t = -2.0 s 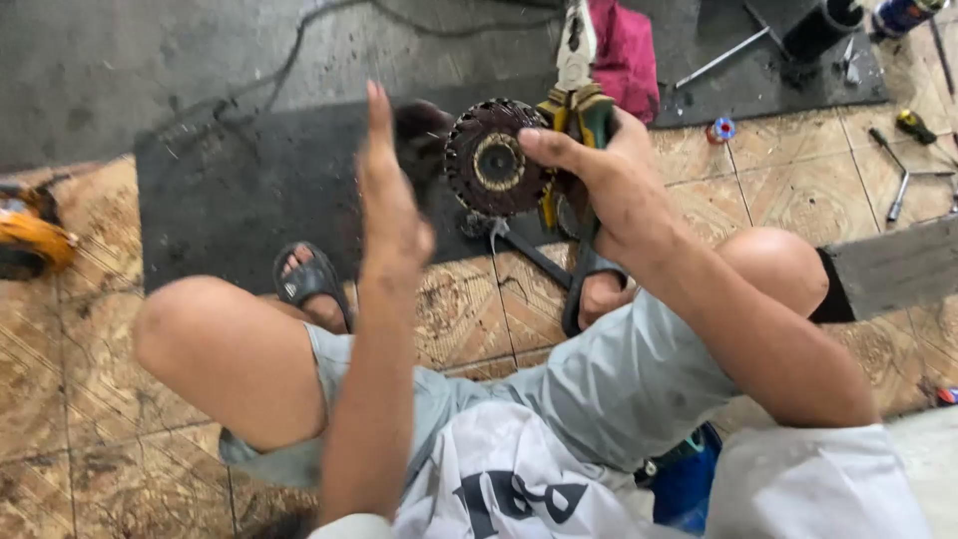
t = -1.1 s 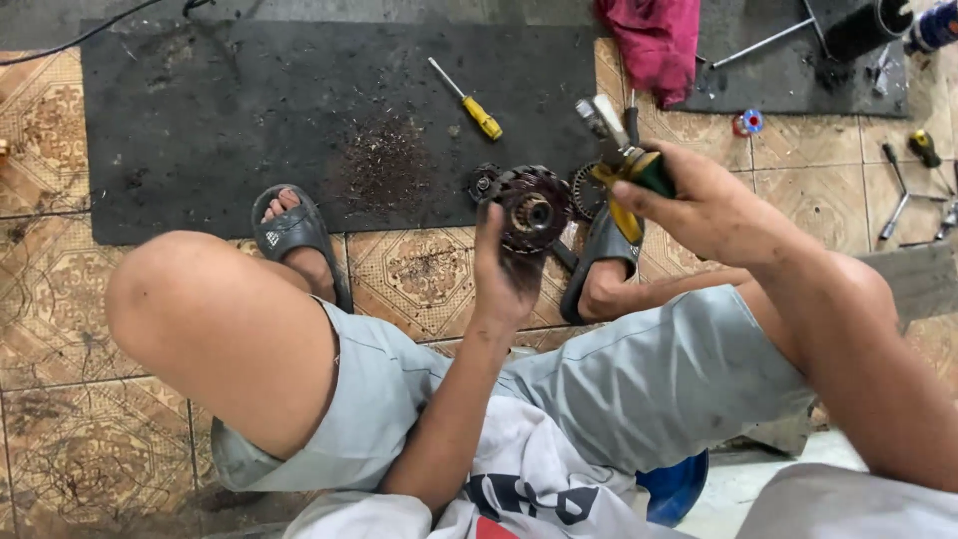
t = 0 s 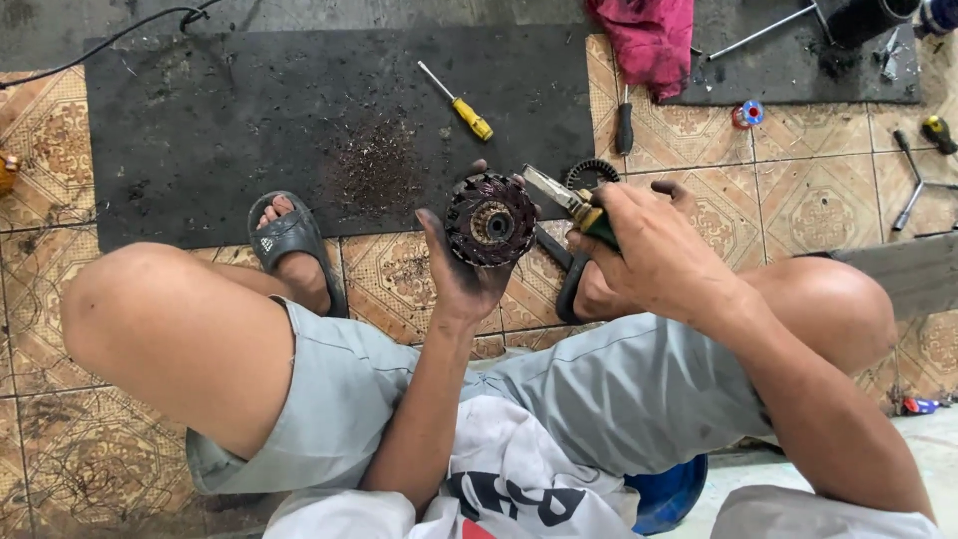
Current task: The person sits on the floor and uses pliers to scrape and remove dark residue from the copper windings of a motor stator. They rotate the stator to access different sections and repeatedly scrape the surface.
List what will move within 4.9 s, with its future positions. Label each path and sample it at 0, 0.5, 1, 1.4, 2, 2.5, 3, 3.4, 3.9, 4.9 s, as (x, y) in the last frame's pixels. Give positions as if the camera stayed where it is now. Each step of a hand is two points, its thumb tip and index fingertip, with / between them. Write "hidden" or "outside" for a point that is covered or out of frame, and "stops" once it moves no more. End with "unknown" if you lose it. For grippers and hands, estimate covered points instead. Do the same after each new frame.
round motor stator with dark copper windings: (491, 220) (489, 223) (464, 210) (462, 219) (434, 210) (439, 226) (453, 221) (456, 223) (462, 228) (462, 230)
pliers with yellow and green handles: (587, 214) (588, 224) (582, 280) (600, 252) (626, 196) (579, 221) (562, 225) (562, 226) (565, 240) (562, 267)
left hand: (414, 210)/(476, 170) (406, 214)/(479, 170) (388, 227)/(474, 167) (401, 215)/(495, 194) (367, 225)/(470, 186) (360, 214)/(468, 188) (381, 223)/(458, 178) (382, 225)/(459, 181) (391, 228)/(443, 182) (438, 237)/(459, 214)
right hand: (579, 248)/(598, 210) (552, 256)/(590, 234) (564, 305)/(588, 278) (576, 282)/(596, 266) (618, 222)/(637, 202) (607, 223)/(589, 219) (594, 216)/(582, 230) (595, 219)/(581, 217) (580, 253)/(589, 230) (548, 295)/(568, 271)

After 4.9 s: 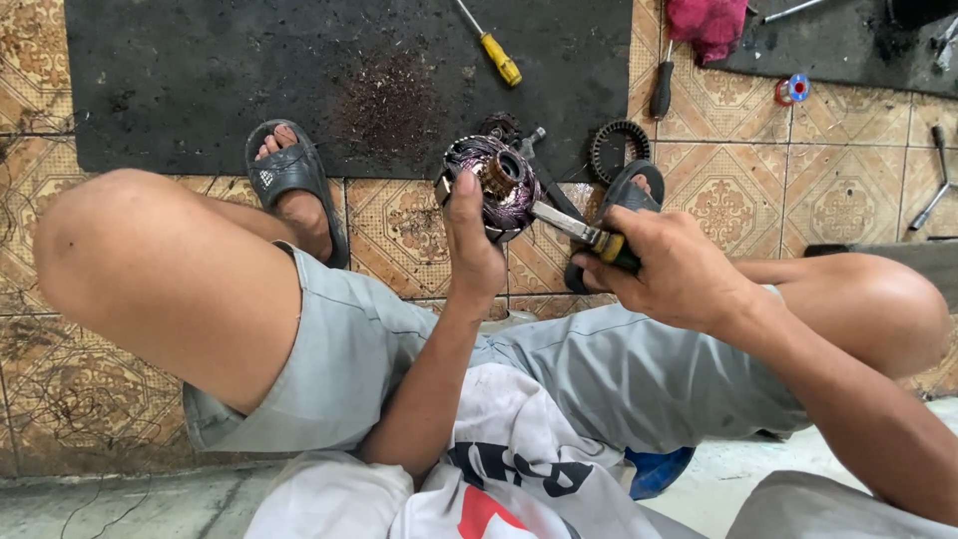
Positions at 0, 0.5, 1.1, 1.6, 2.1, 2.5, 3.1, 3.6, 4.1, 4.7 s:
round motor stator with dark copper windings: (489, 187) (496, 197) (503, 201) (493, 218) (474, 203) (499, 197) (488, 191) stops
pliers with yellow and green handles: (599, 240) (591, 272) (599, 260) (596, 272) (593, 266) (606, 246) (616, 228) (603, 207) (600, 214) (602, 218)
left hand: (465, 193)/(487, 169) (450, 181)/(485, 158) (466, 169)/(492, 158) (441, 215)/(456, 176) (457, 223)/(437, 181) (444, 175)/(485, 150) (421, 163)/(464, 137) (421, 177)/(433, 140) (434, 181)/(438, 156) (435, 182)/(432, 155)
right hand: (580, 268)/(605, 244) (572, 293)/(588, 295) (585, 277)/(603, 257) (592, 269)/(609, 268) (568, 297)/(589, 266) (587, 264)/(605, 262) (590, 260)/(613, 230) (607, 238)/(623, 208) stops

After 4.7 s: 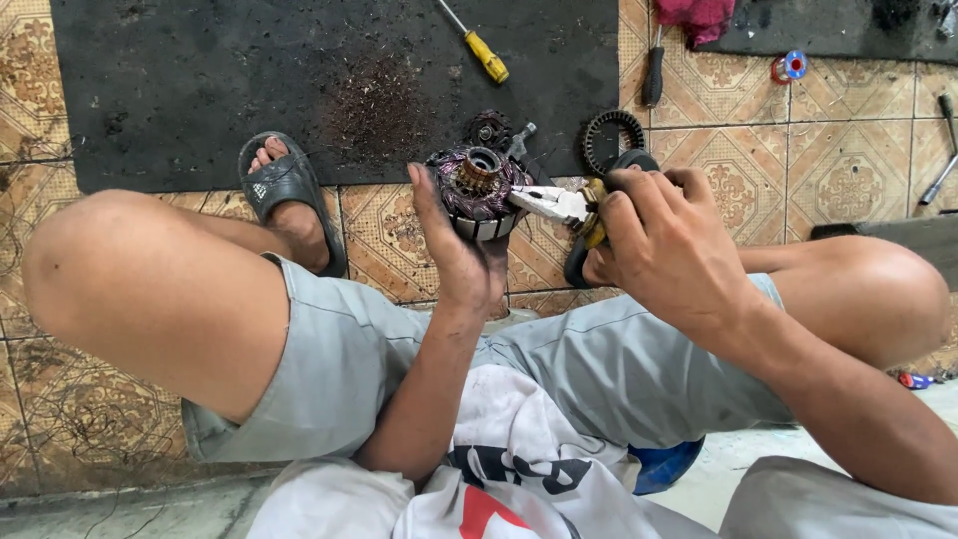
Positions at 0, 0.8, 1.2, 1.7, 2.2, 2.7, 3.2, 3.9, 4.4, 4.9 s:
round motor stator with dark copper windings: (477, 192) (536, 205) (500, 182) (517, 190) (495, 174) (484, 189) (463, 201) (439, 198) (427, 222) (414, 227)
pliers with yellow and green handles: (590, 213) (541, 324) (633, 247) (486, 42) (755, 131) (633, 248) (617, 238) (624, 241) (614, 256) (612, 254)
left hand: (417, 185)/(418, 156) (493, 173)/(523, 167) (457, 155)/(501, 151) (488, 160)/(526, 160) (421, 159)/(506, 117) (414, 183)/(497, 99) (379, 183)/(498, 126) (384, 155)/(485, 151) (371, 169)/(464, 187) (370, 162)/(445, 200)
right hand: (597, 228)/(611, 205) (529, 367)/(533, 336) (614, 292)/(616, 267) (494, 77)/(516, 68) (778, 175)/(766, 112) (628, 283)/(651, 271) (609, 272)/(624, 255) (608, 278)/(599, 237) (605, 293)/(617, 270) (605, 290)/(608, 263)

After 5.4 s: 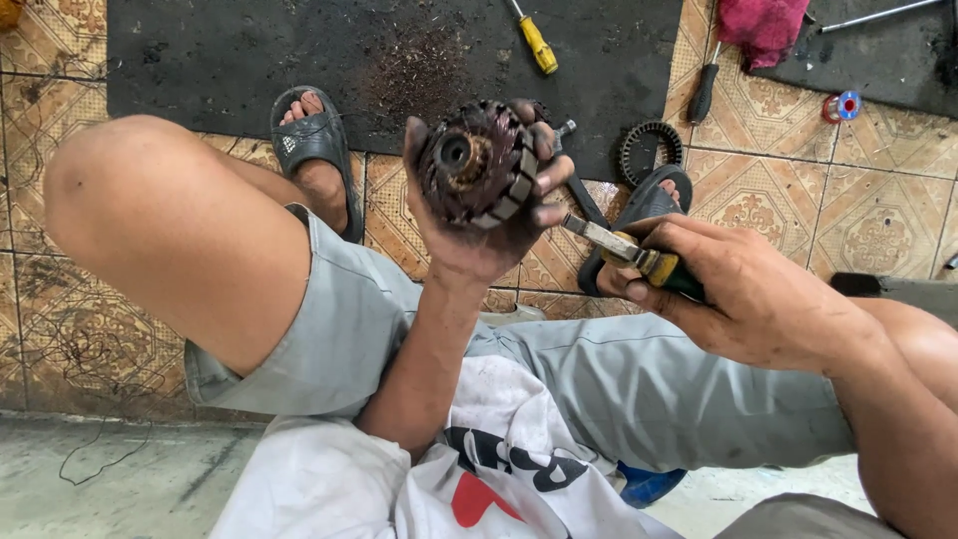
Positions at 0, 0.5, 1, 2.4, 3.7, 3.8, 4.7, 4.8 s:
round motor stator with dark copper windings: (477, 162) (477, 154) (493, 157) (496, 151) (495, 160) (493, 164) (495, 193) (500, 197)
pliers with yellow and green handles: (644, 260) (640, 262) (635, 261) (629, 266) stops
left hand: (416, 122)/(527, 115) (406, 126)/(522, 109) (414, 128)/(491, 108) (466, 139)/(545, 128) (401, 161)/(494, 94) (398, 169)/(492, 96) (383, 180)/(524, 112) (389, 187)/(532, 118)
right hand: (633, 296)/(625, 251) (630, 295)/(655, 282) (628, 294)/(631, 261) (623, 299)/(647, 283) (621, 304)/(633, 280) (622, 304)/(640, 281) (621, 300)/(647, 278) (625, 302)/(636, 270)

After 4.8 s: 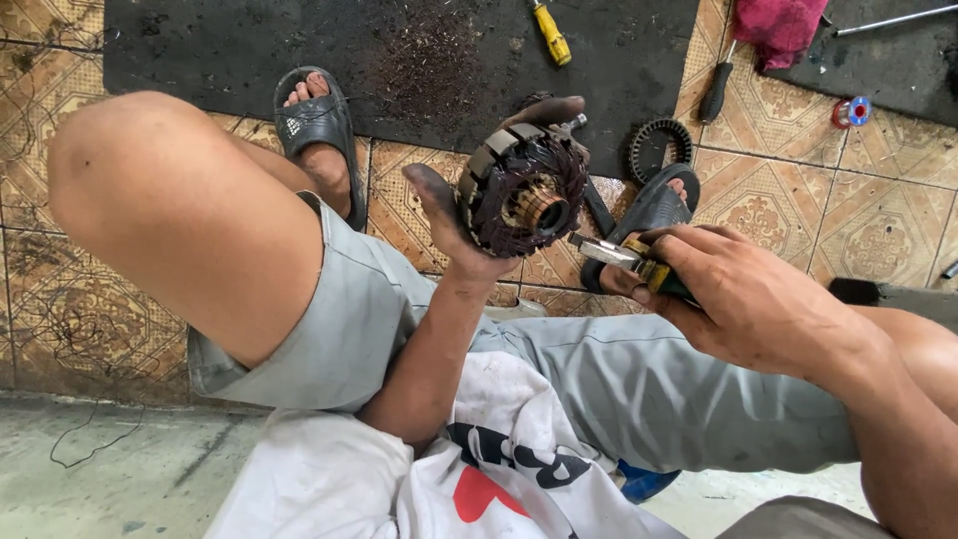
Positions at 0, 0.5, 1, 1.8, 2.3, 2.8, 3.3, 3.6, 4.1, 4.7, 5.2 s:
round motor stator with dark copper windings: (522, 190) (529, 193) (534, 195) (534, 198) (569, 206) (590, 209) (570, 189) (569, 196) (564, 200) (564, 196) (565, 191)
pliers with yellow and green handles: (644, 266) (642, 266) (643, 267) (657, 307) (636, 301) (639, 305) (626, 292) (626, 294) (616, 293) (637, 252) (666, 253)
left hand: (408, 175)/(559, 109) (427, 182)/(554, 115) (448, 188)/(561, 116) (460, 216)/(563, 125) (527, 262)/(581, 142) (556, 271)/(597, 158) (542, 234)/(575, 161) (542, 244)/(575, 173) (535, 239)/(564, 176) (538, 189)/(570, 138) (528, 173)/(572, 130)
right hand: (640, 302)/(651, 270) (639, 303)/(654, 273) (640, 303)/(653, 271) (650, 348)/(673, 331) (635, 331)/(642, 324) (651, 339)/(624, 293) (633, 310)/(605, 290) (614, 304)/(609, 265) (585, 312)/(590, 271) (666, 248)/(648, 211) (644, 298)/(635, 254)

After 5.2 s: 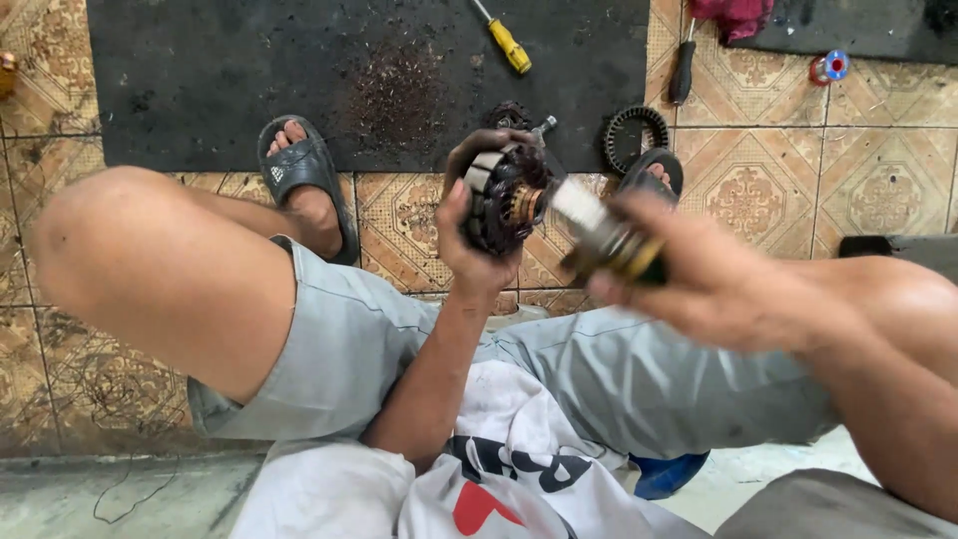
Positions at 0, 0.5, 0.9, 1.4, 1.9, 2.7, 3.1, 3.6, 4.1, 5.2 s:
round motor stator with dark copper windings: (503, 201) (498, 208) (494, 209) (530, 216) (550, 200) (499, 176) (458, 172) (460, 168) (467, 171) (508, 183)
pliers with yellow and green handles: (617, 244) (583, 284) (582, 285) (611, 244) (630, 209) (613, 218) (581, 287) (631, 245) (664, 202) (736, 197)
left hand: (465, 189)/(499, 143) (466, 224)/(500, 171) (468, 237)/(496, 179) (480, 228)/(548, 162) (536, 189)/(555, 146) (494, 157)/(488, 142) (421, 130)/(448, 148) (391, 136)/(438, 132) (406, 130)/(453, 132) (460, 130)/(521, 146)
right hand: (600, 291)/(590, 248) (557, 313)/(573, 307) (553, 309)/(569, 280) (576, 264)/(582, 217) (589, 243)/(601, 209) (578, 253)/(590, 223) (603, 298)/(562, 261) (600, 276)/(600, 226) (632, 234)/(644, 182) (682, 223)/(703, 163)

